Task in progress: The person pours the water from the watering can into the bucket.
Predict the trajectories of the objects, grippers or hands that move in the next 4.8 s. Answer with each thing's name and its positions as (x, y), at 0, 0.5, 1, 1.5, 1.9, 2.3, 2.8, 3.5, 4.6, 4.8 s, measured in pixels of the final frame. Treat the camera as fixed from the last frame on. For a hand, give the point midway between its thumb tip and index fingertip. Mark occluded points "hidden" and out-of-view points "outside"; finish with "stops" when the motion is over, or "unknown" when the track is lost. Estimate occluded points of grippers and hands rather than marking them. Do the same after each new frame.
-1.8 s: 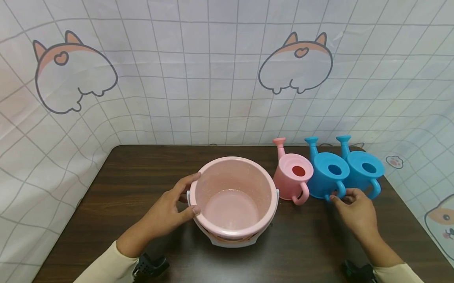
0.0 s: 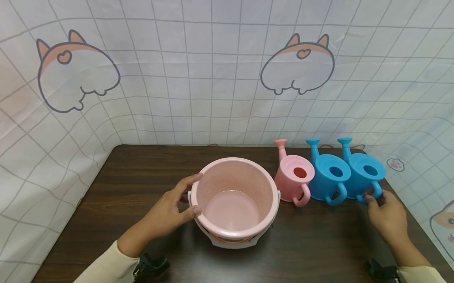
blue plastic watering can: (363, 174) (365, 173) (371, 167) (382, 154) (381, 149) (372, 146) (356, 149) (338, 159) (318, 175) (313, 178)
right hand: (365, 194) (369, 193) (382, 187) (396, 171) (400, 164) (393, 160) (382, 161) (369, 169) (349, 180) (344, 181)

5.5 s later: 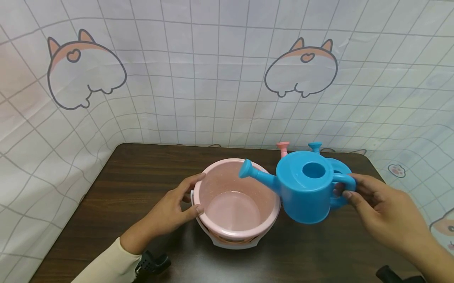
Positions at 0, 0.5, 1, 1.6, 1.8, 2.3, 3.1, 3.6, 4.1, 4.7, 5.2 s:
blue plastic watering can: (306, 187) (300, 187) (297, 184) (296, 184) stops
right hand: (339, 185) (335, 180) (329, 173) (325, 172) (323, 171) (320, 164) stops

